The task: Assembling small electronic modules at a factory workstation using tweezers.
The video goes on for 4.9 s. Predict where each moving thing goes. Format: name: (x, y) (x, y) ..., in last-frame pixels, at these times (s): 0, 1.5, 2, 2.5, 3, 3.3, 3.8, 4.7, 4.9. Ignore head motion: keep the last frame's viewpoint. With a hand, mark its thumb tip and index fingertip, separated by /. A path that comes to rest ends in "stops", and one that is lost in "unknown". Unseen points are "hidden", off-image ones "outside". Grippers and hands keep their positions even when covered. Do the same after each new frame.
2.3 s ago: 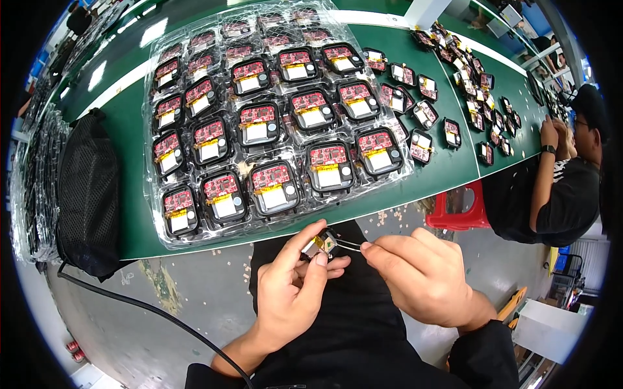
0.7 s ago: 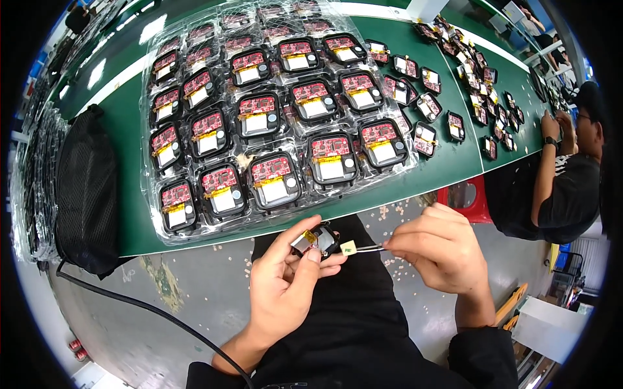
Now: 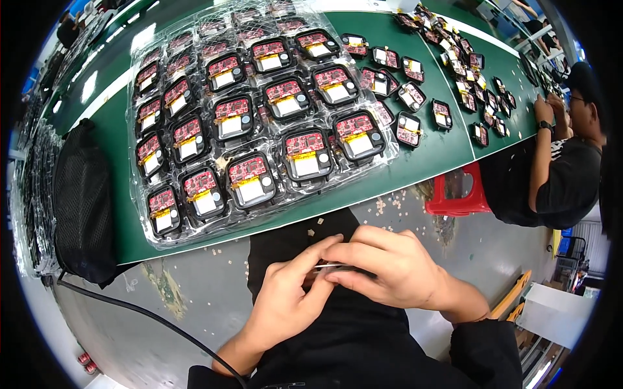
metal tweezers: (337, 265) (354, 260) (350, 249) (352, 246) (345, 233) (340, 239) (338, 241) (355, 245) (358, 247)
black module with red circuit board: (317, 273) (322, 251) (318, 247) (315, 246) (310, 248) (311, 252) (315, 254) stops
left hand: (328, 269)/(336, 237) (323, 255)/(322, 224) (321, 254)/(319, 220) (315, 249)/(319, 227) (316, 256)/(312, 229) (314, 258)/(297, 225) (318, 259)/(301, 226) (316, 261)/(316, 239) (314, 254)/(310, 229)
right hand: (341, 274)/(332, 253) (348, 255)/(341, 246) (348, 249)/(333, 238) (330, 247)/(331, 231) (325, 248)/(330, 230) (322, 252)/(328, 235) (323, 255)/(331, 240) (323, 262)/(329, 253) (322, 253)/(327, 249)

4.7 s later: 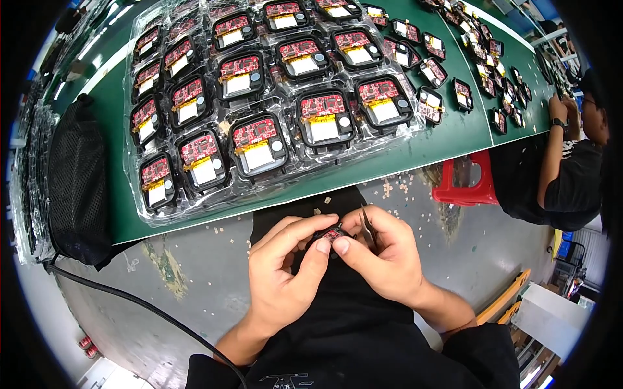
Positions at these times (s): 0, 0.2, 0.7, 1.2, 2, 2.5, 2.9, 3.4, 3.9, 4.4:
metal tweezers: (369, 227) (372, 228) (364, 224) (361, 213) (362, 209) (357, 214) (365, 221) hidden hidden outside
left hand: (326, 243)/(327, 218) (324, 235)/(321, 206) (329, 234)/(332, 213) (324, 229)/(326, 210) (322, 226)/(318, 204) (320, 231)/(318, 215) (322, 233)/(320, 211) (339, 281)/(340, 246) (329, 282)/(331, 256) (333, 270)/(335, 249)
right hand: (334, 244)/(340, 234) (333, 234)/(338, 229) (331, 230)/(343, 235) (330, 224)/(343, 230) (330, 222)/(341, 231) (331, 228)/(338, 238) (335, 231)/(344, 234) unknown

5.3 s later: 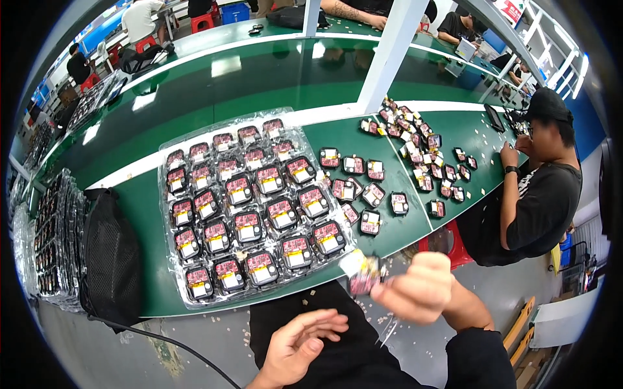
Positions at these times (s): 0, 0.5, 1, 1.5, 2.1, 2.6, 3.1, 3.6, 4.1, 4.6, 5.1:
metal tweezers: (388, 329) (342, 354) (326, 303) (323, 301) (322, 302) (360, 289) (343, 315) (345, 301) (340, 311) (328, 316) (332, 312)
black module with red circuit board: (362, 275) (316, 311) (305, 309) (305, 311) (303, 312) (298, 312) (308, 320) (311, 310) (308, 313) (300, 314) (304, 310)
small tan backing paper: hidden (317, 305) (307, 303) (307, 304) (303, 306) (329, 292) hidden hidden hidden hidden hidden
left hand: (321, 341)/(328, 307) (320, 322)/(310, 284) (312, 320)/(297, 286) (310, 322)/(298, 288) (310, 323)/(296, 290) (306, 322)/(293, 289) (323, 329)/(308, 292) (313, 323)/(304, 289) (315, 326)/(305, 292) (308, 317)/(308, 301) (309, 317)/(304, 293)
right hand: (384, 283)/(375, 287) (340, 322)/(329, 320) (354, 309)/(337, 294) (350, 309)/(338, 297) (349, 307)/(336, 294) (375, 297)/(375, 288) (322, 333)/(328, 308) (318, 316)/(321, 297) (313, 325)/(319, 307) (322, 321)/(318, 309) (324, 315)/(320, 304)

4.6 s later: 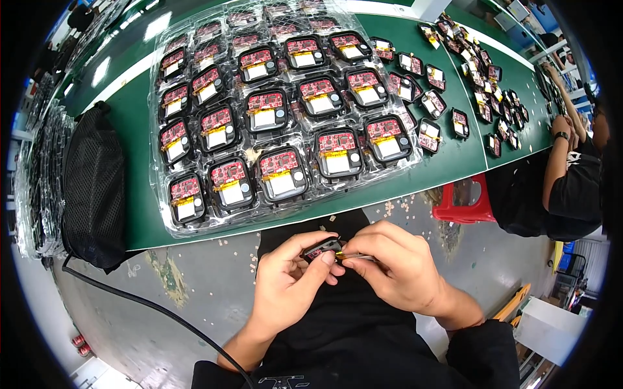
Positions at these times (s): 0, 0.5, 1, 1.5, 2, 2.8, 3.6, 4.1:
metal tweezers: (360, 257) (364, 252) (373, 256) (367, 260) (367, 261) (369, 249) (381, 242) (379, 252)
black module with red circuit board: (322, 250) (328, 244) (331, 242) (327, 244) (329, 244) (331, 250) (352, 259) (348, 263)
left hand: (332, 255)/(334, 233) (332, 254)/(330, 221) (335, 255)/(330, 218) (333, 257)/(328, 218) (334, 259)/(328, 219) (332, 261)/(328, 219) (343, 276)/(337, 230) (333, 274)/(338, 236)
right hand: (350, 262)/(349, 246) (353, 254)/(351, 239) (364, 248)/(357, 234) (358, 254)/(346, 239) (360, 251)/(346, 238) (348, 245)/(345, 227) (352, 266)/(351, 239) (347, 275)/(348, 230)

